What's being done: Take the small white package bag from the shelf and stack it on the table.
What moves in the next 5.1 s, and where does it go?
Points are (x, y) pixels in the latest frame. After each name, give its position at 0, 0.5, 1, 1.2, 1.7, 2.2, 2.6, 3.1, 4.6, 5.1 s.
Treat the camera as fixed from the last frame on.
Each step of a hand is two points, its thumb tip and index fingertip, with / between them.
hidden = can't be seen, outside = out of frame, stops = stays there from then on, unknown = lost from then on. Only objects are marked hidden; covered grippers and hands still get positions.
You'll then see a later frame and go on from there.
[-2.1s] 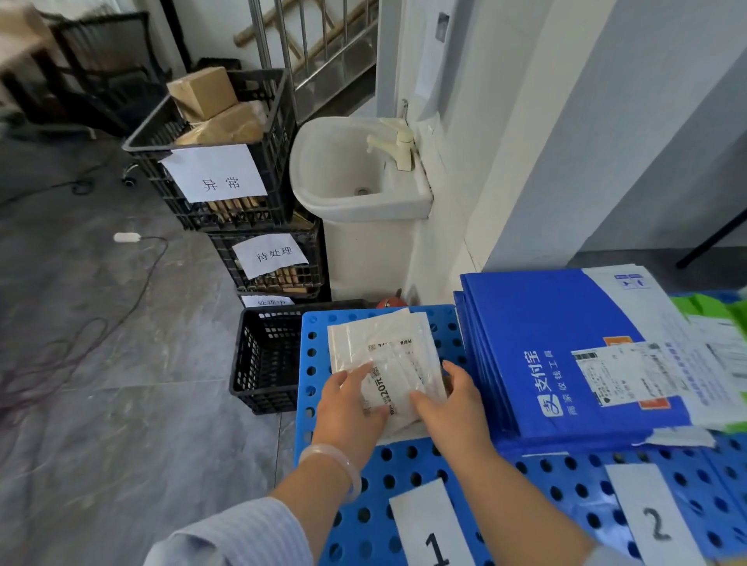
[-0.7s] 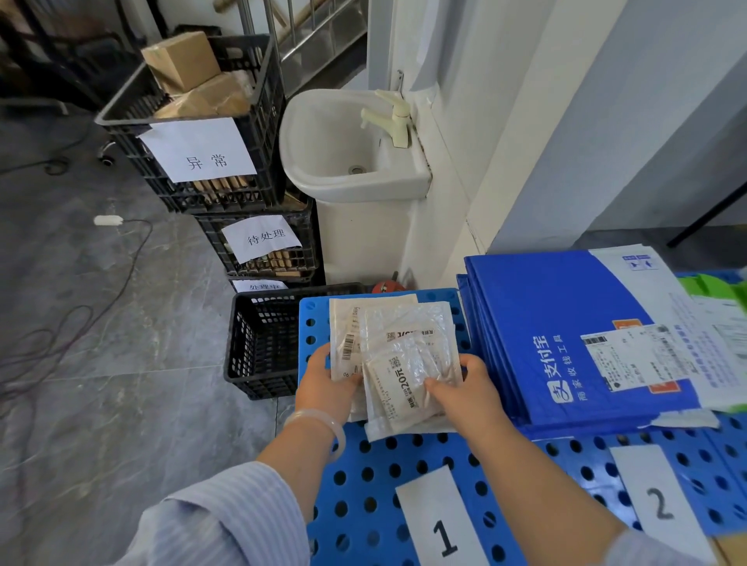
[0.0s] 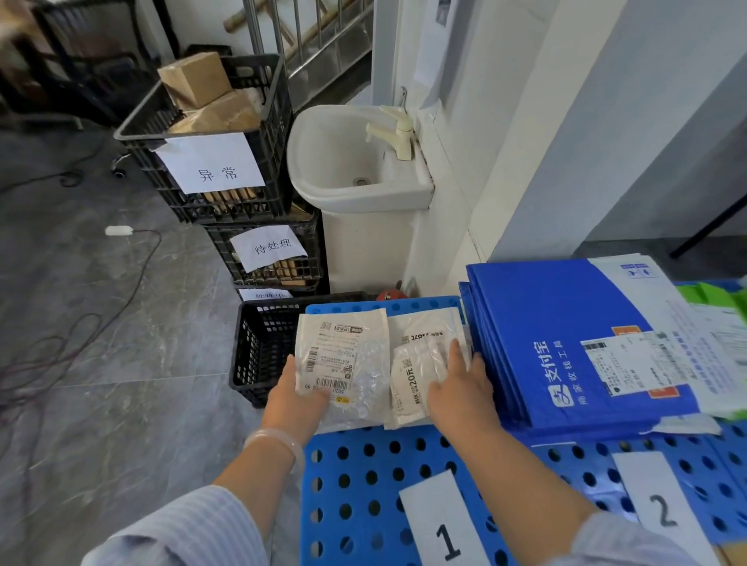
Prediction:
left hand: (323, 388)/(297, 353) (357, 392)/(306, 350) (489, 390)/(457, 327) (547, 403)/(513, 335) (610, 437)/(569, 367) (599, 402)/(549, 357) (568, 382)/(513, 343) (558, 371)/(505, 332) (559, 406)/(495, 366) (559, 398)/(514, 375)
right hand: (437, 382)/(459, 335) (421, 385)/(432, 340) (523, 397)/(544, 336) (583, 429)/(621, 365) (679, 470)/(716, 405) (741, 411)/outside (712, 377)/(703, 358) (717, 364)/(715, 333) (710, 377)/(709, 368) (709, 373)/(703, 357)

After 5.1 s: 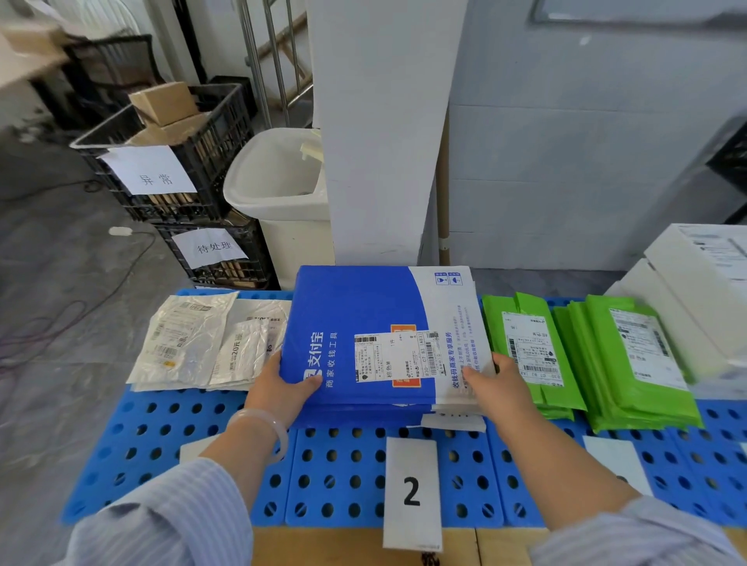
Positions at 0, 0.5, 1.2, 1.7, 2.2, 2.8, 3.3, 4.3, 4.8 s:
stack of blue and white mailers: (388, 341) (389, 344) (389, 333) (373, 336) stops
thick stack of green mailers: (630, 359) (630, 359) (630, 359) (630, 359) (630, 359) (630, 359) (624, 354) (610, 346) (609, 345)
left hand: (320, 373)/(297, 353) (325, 377)/(298, 355) (324, 363)/(301, 343) (399, 345)/(377, 292) (554, 372)/(533, 333) (541, 379)/(519, 336) (640, 374)/(607, 333) (628, 381)/(584, 331) (577, 384)/(546, 344)
right hand: (465, 366)/(476, 353) (468, 371)/(481, 357) (465, 358)/(482, 343) (501, 366)/(522, 346) (559, 364)/(564, 345) (559, 343)/(561, 333) (680, 367)/(661, 344) (654, 367)/(652, 341) (631, 371)/(635, 332)

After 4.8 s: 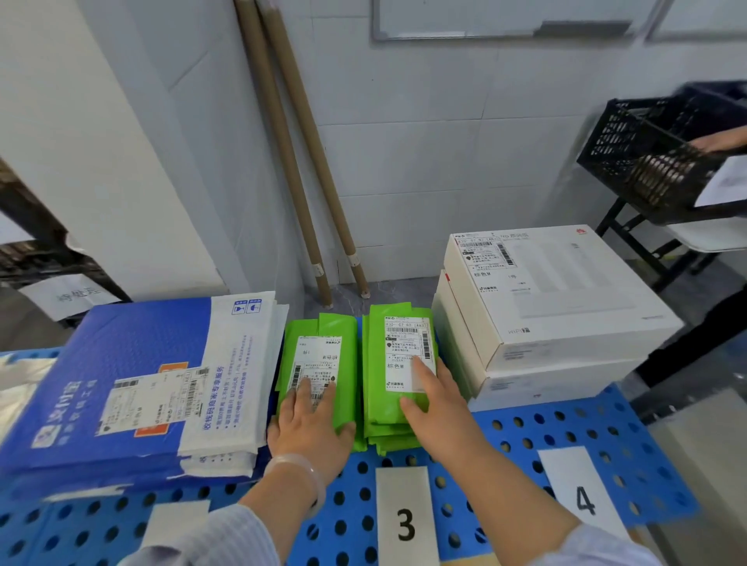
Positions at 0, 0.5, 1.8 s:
left hand: (351, 416)/(330, 375) (406, 388)/(389, 342) (501, 411)/(482, 359)
right hand: (403, 395)/(414, 351) (456, 407)/(474, 362) (620, 394)/(604, 359)

